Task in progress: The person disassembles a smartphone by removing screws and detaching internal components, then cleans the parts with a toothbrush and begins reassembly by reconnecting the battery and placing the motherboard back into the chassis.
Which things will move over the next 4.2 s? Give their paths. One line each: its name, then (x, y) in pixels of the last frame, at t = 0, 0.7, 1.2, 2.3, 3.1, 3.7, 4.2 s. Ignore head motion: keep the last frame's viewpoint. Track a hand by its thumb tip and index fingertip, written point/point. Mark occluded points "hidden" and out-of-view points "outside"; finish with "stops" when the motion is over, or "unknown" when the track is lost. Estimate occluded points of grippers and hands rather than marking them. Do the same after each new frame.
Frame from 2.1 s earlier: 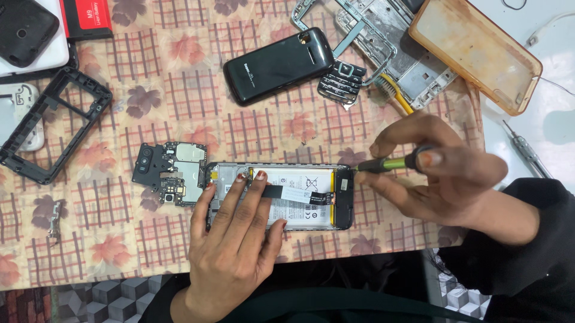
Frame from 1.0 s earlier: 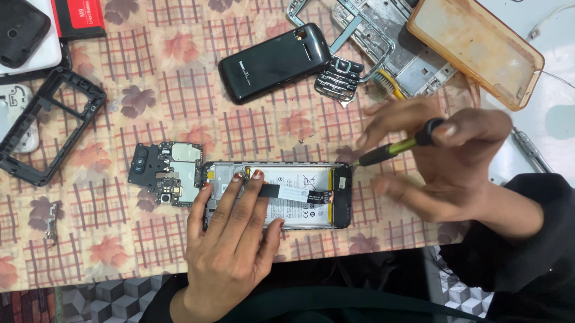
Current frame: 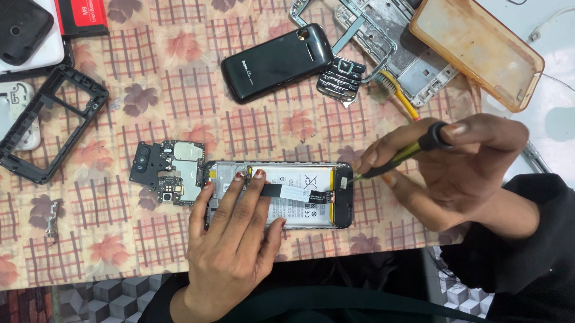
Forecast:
green and black screwdriver: (404, 154) (384, 183) (408, 178) (378, 180) (386, 184) (381, 178) (387, 169)
right hand: (390, 170)/(437, 132) (378, 206)/(414, 174) (391, 198)/(436, 169) (377, 200)/(406, 167) (384, 202)/(422, 174) (369, 198)/(414, 160) (374, 189)/(417, 146)

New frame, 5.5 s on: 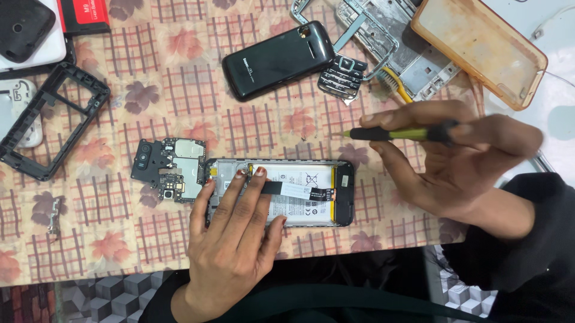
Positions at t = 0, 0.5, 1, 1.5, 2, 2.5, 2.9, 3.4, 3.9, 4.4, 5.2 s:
green and black screwdriver: (404, 135) (417, 153) (411, 148) (404, 144) (412, 145) (404, 148) (398, 194) (382, 217) (377, 219) (384, 243) (386, 227)
right hand: (391, 143)/(455, 122) (399, 158)/(478, 128) (393, 156)/(450, 125) (388, 158)/(440, 123) (388, 157)/(448, 118) (387, 161)/(444, 124) (384, 211)/(421, 171) (372, 235)/(409, 212) (368, 238)/(397, 220) (393, 263)/(406, 254) (390, 248)/(417, 230)

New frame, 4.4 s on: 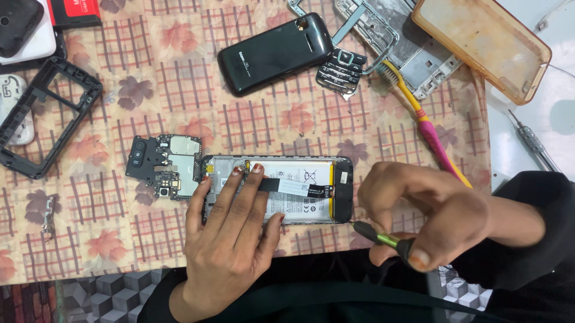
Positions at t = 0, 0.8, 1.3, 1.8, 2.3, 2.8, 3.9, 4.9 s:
green and black screwdriver: (386, 240) (388, 224) (395, 215) (389, 236) (389, 157) hidden (396, 123) (381, 140)
black speaker module: (343, 190) (343, 190) (343, 190) (343, 190) (343, 190) (344, 191) (355, 161) (341, 130)
right hand: (395, 261)/(409, 252) (392, 246)/(420, 228) (393, 236)/(435, 217) (394, 240)/(414, 228) (371, 225)/(353, 180) (345, 233)/(330, 156) (381, 144)/(383, 105) (371, 140)/(379, 120)

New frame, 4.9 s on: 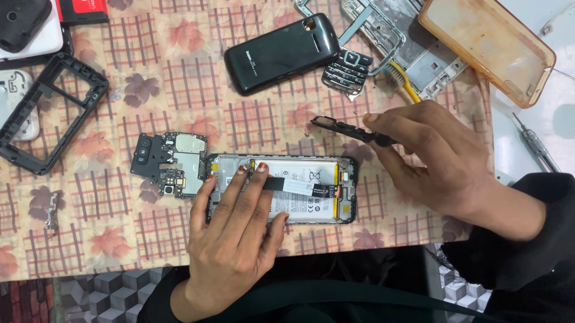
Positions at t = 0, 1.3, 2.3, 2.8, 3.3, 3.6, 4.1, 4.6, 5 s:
green and black screwdriver: (385, 140) (417, 197) (389, 150) (387, 191) (373, 201) (382, 219) (379, 214) (389, 212) (384, 209)
white Mi battery with yellow edges: (296, 189) (296, 189) (296, 189) (296, 189) (296, 189) (296, 189) (294, 187) (241, 180) (93, 162)
black speaker module: (345, 129) (347, 126) (331, 120) stops
left hand: (281, 214)/(266, 192) (280, 213)/(266, 192) (280, 213)/(266, 192) (280, 214)/(267, 192) (273, 214)/(245, 169) (239, 199)/(225, 165) (229, 208)/(247, 175) (224, 235)/(203, 195) (117, 207)/(55, 190)
right hand: (374, 140)/(383, 120) (368, 151)/(370, 148) (360, 152)/(369, 129) (342, 195)/(342, 161) (369, 208)/(352, 194) (370, 215)/(351, 205) (365, 210)/(345, 201) (368, 211)/(344, 192) (357, 198)/(340, 186)

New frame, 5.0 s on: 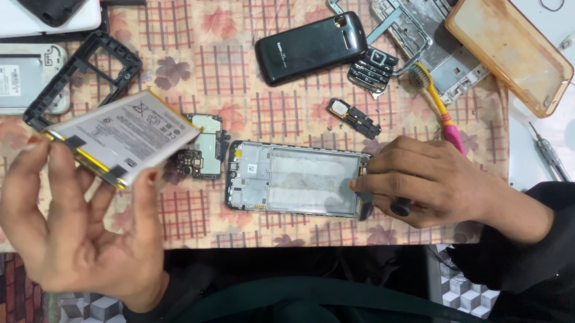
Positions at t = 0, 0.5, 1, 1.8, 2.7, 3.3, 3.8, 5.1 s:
green and black screwdriver: (401, 206) (397, 201) (387, 206) (379, 216) (377, 219) (375, 199) (386, 197) (344, 112)
opened smartphone chassis: (300, 179) (300, 179) (300, 179) (300, 179) (300, 179) (300, 179) (293, 212) (298, 213)
left hand: (141, 185)/(87, 160) (198, 199)/(190, 192) outside outside outside (296, 268)/(299, 234) (298, 279)/(302, 253) outside
right hand: (373, 195)/(359, 182) (364, 183)/(360, 176) (380, 174)/(370, 169) (380, 177)/(367, 179) (383, 190)/(367, 181) (379, 194)/(363, 180) (393, 151)/(376, 144) (397, 111)/(395, 85)

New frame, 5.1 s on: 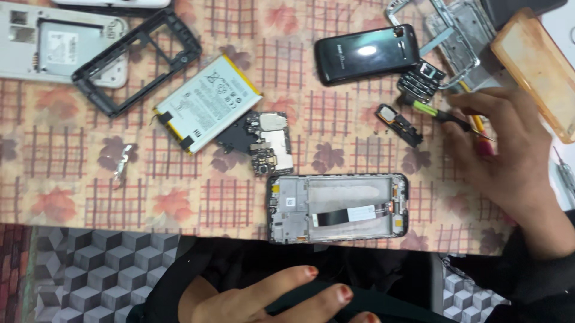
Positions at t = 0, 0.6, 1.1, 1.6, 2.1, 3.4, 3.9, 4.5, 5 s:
green and black screwdriver: (438, 114) (463, 103) stops
phone motherboard with silver shields: (270, 144) (270, 144) (331, 133) (336, 131) stops
black motherboard cover plate: (236, 137) (236, 137) (278, 122) (282, 125) stops
yellow and pink toothbrush: (482, 136) (482, 136) (550, 112) (418, 149) (440, 159) (411, 150) (413, 149) (411, 157) (407, 169)
left hand: (335, 311)/(363, 312) (316, 211)/(314, 170) (347, 224)/(334, 170) (348, 226)/(327, 167) (346, 224)/(327, 168) (339, 210)/(328, 167) (337, 209)/(329, 166) stops
right hand: (458, 127)/(468, 103) (515, 145)/(522, 137) (533, 139)/(525, 153) (455, 179)/(448, 161) (454, 182)/(451, 172) (429, 176)/(420, 165) (432, 184)/(421, 170) (431, 185)/(419, 171) (434, 194)/(416, 178)

